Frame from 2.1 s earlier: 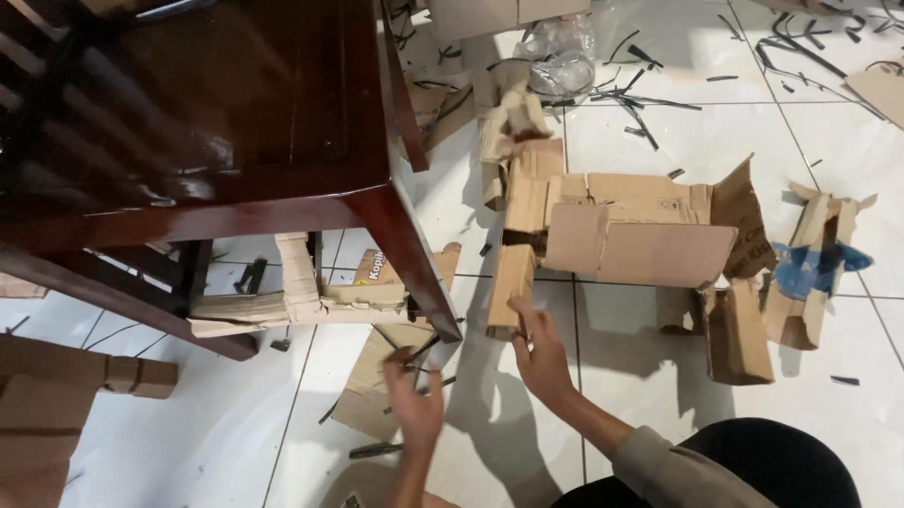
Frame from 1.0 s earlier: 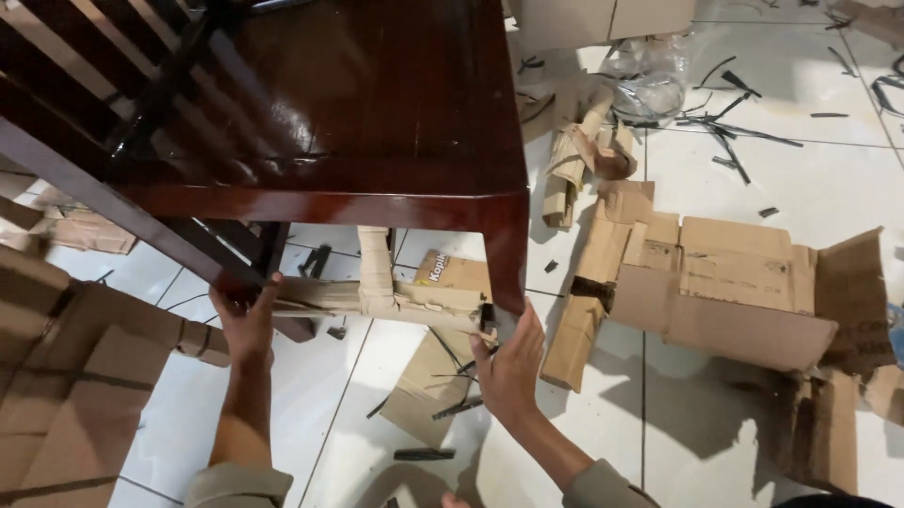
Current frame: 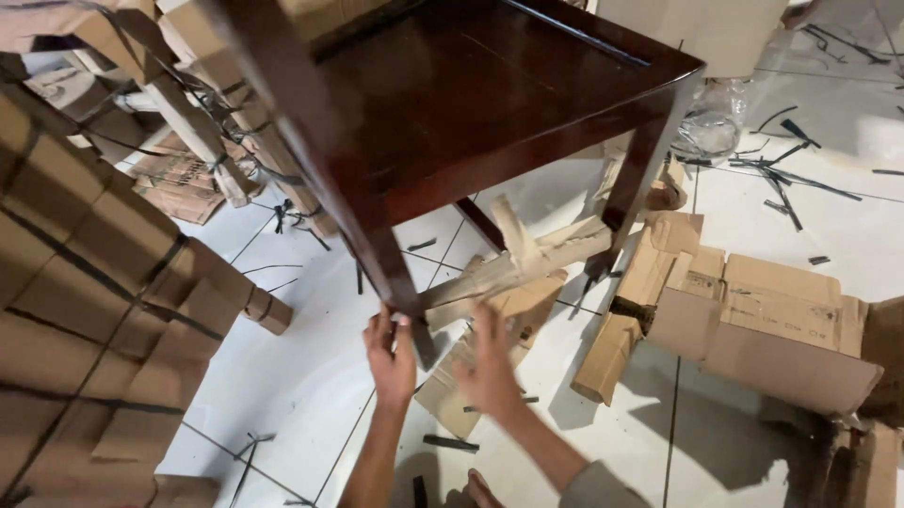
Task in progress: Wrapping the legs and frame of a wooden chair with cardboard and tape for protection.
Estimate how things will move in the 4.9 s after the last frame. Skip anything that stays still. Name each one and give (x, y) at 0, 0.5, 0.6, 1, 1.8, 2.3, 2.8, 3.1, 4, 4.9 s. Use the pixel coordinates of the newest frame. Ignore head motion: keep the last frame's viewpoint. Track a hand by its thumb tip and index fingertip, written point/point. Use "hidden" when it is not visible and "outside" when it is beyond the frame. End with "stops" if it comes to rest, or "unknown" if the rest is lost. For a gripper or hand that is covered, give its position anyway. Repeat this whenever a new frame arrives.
dark wooden chair: (452, 141) (463, 148) (465, 145) (456, 138) (417, 135) (445, 135) (472, 144) stops
large folded cardboard wrap: (763, 325) (763, 325) (763, 325) (763, 325) (763, 325) (763, 325) (794, 333) (742, 349) (809, 321) (560, 320)
left hand: (407, 322)/(390, 302) (483, 328)/(474, 309) (455, 307)/(446, 294) (351, 227)/(343, 216) (383, 291)/(372, 280) (466, 347)/(446, 323) (524, 417)/(515, 377) (542, 440)/(530, 370) (604, 382)/(559, 351) (490, 390)/(463, 352)
right hand: (462, 355)/(479, 299) (496, 326)/(513, 309) (480, 326)/(513, 310) (500, 327)/(537, 301) (541, 281)/(579, 244) (603, 318)/(640, 266) (738, 357)/(699, 316) (681, 358)/(684, 309) (837, 226)/(824, 218) (651, 298)/(633, 294)

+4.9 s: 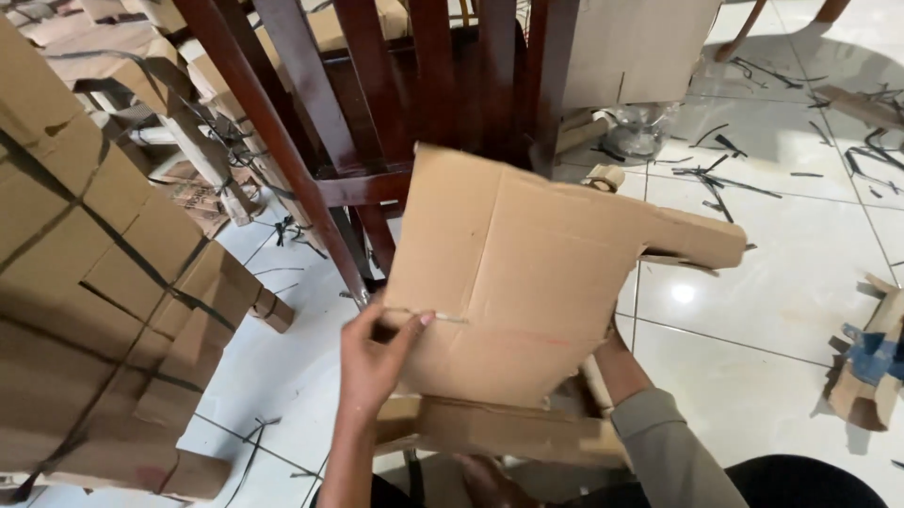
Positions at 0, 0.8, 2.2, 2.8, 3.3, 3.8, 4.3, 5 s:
large folded cardboard wrap: (508, 289) (436, 274) (455, 320) (453, 286) (467, 266) (432, 243) (418, 247) (424, 225)
left hand: (438, 320)/(417, 294) (437, 239)/(445, 209) (375, 336)/(387, 319) (400, 329)/(408, 326) (444, 366)/(440, 362) (416, 310)/(431, 311) (418, 293)/(434, 297) (425, 294)/(441, 287)
right hand: (582, 268)/(570, 268) (525, 294)/(537, 259) (583, 294)/(564, 276) (568, 270)/(570, 268) (574, 270)/(589, 284) (537, 275)/(551, 256) (532, 270)/(518, 284) (543, 209)/(570, 187)

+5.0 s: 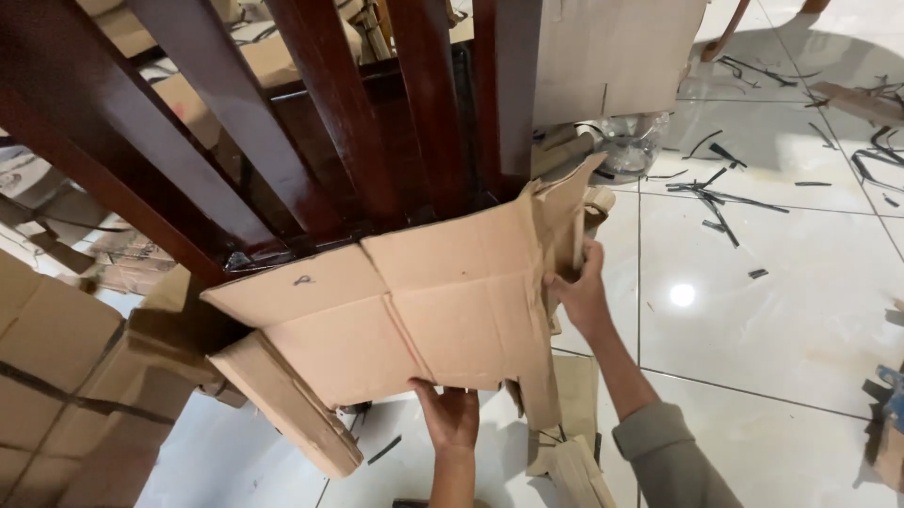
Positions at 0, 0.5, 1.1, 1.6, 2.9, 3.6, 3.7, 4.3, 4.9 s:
large folded cardboard wrap: (395, 310) (397, 314) (404, 320) (390, 315) (384, 317) (392, 330) (390, 332) (393, 338) (384, 346)
left hand: (410, 380)/(429, 365) (468, 366)/(440, 360) (453, 355)/(473, 368) (492, 378)/(485, 374) (506, 381)/(496, 362) (494, 348)/(470, 339) (483, 348)/(466, 335) (522, 343)/(499, 324) (536, 340)/(516, 324)
right hand: (543, 277)/(574, 241) (545, 272)/(589, 240) (560, 331)/(539, 327) (546, 347)/(522, 353) (538, 338)/(566, 314) (505, 361)/(531, 310) (493, 354)/(532, 305) (495, 341)/(524, 314) (539, 337)/(525, 328)

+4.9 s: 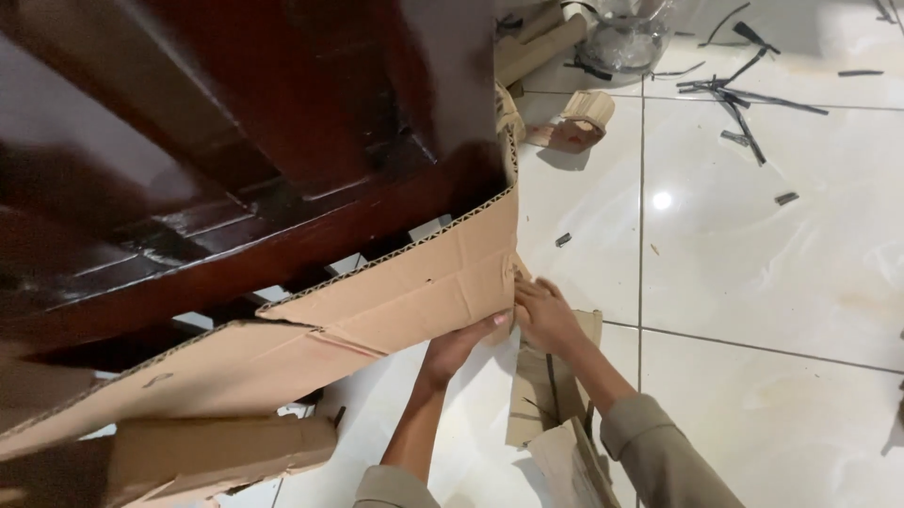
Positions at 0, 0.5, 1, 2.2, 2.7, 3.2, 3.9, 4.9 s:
large folded cardboard wrap: (325, 332) (320, 333) (336, 332) (351, 329) (347, 320) (361, 312) (351, 309) (359, 303)
small printed cardboard scrap with yellow label: (521, 271) (610, 241) stops
left hand: (516, 321)/(492, 291) (515, 323)/(488, 294) (510, 327)/(479, 290) (458, 330)/(446, 309) (454, 324)/(449, 307) (444, 326)/(435, 304) (430, 329)/(412, 308) (415, 323)/(420, 318)
right hand: (520, 302)/(503, 288) (549, 262)/(550, 250) (532, 268)/(518, 264) (488, 329)/(497, 281) (431, 344)/(517, 257) stops

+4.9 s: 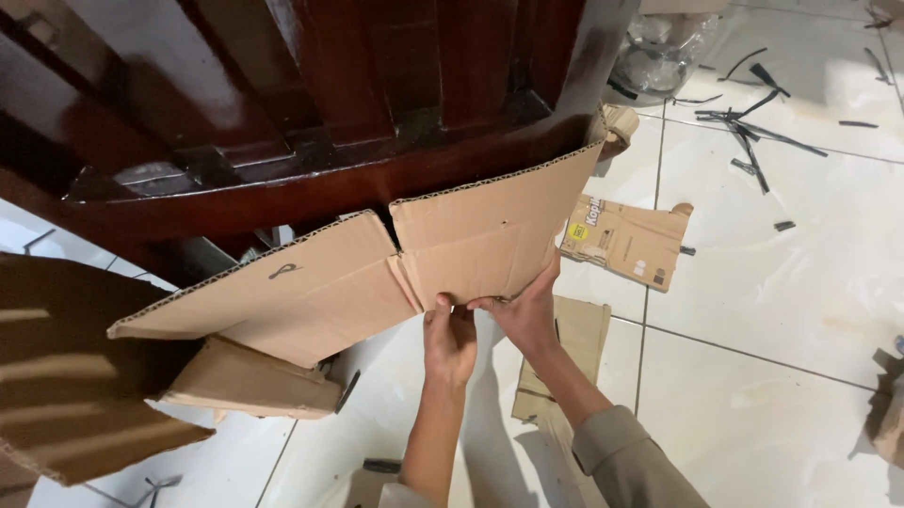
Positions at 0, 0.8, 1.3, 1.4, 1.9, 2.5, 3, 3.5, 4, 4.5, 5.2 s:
dark wooden chair: (339, 141) (339, 141) (339, 141) (339, 141) (339, 141) (339, 141) (339, 141) (339, 141) (339, 141) (339, 141) (370, 82)
large folded cardboard wrap: (395, 268) (391, 265) (392, 263) (391, 262) (382, 263) (376, 261) (379, 272) (387, 267) (402, 242) (420, 240) (438, 230)
left hand: (444, 294)/(448, 290) (492, 305)/(462, 285) (478, 298)/(461, 285) (479, 297)/(464, 285) (490, 301)/(477, 291) (522, 312)/(511, 295) (518, 332)/(502, 285) (441, 310)/(445, 313) (320, 372)/(258, 368) (317, 343)/(272, 324) (311, 313)/(297, 297)
right hand: (460, 308)/(549, 242) (464, 301)/(546, 242) (476, 290)/(544, 236) (477, 290)/(543, 237) (483, 288)/(541, 235) (477, 288)/(535, 236) (477, 310)/(527, 243) (507, 303)/(517, 286) (506, 295)/(555, 258) (480, 295)/(558, 260) (510, 276)/(571, 241)

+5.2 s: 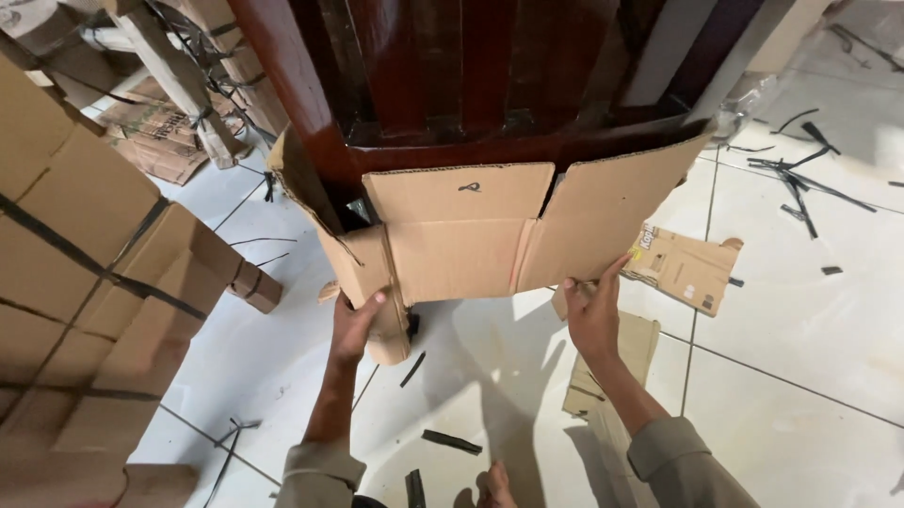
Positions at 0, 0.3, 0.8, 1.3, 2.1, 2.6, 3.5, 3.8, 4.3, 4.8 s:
dark wooden chair: (494, 99) (452, 110) (425, 117) (398, 159) stops
large folded cardboard wrap: (508, 233) (502, 248) (484, 260) (479, 266) (476, 249) (478, 257) (479, 270) (480, 270) (481, 267) (484, 275)
left hand: (391, 293)/(372, 281) (398, 344)/(371, 328) (409, 383)/(388, 377) (397, 416)/(372, 391) (405, 410)/(367, 384) (381, 392)/(311, 380) (388, 390)/(362, 358) (437, 391)/(371, 358) (419, 384)/(391, 357) (422, 382)/(399, 358)
right hand: (569, 280)/(628, 254) (567, 278)/(619, 241) (531, 302)/(523, 315) (478, 302)/(449, 296) (422, 394)/(418, 393) (396, 411)/(420, 381) (406, 388)/(417, 383) (419, 384)/(421, 382) (405, 379)/(430, 336) (416, 391)/(430, 359)

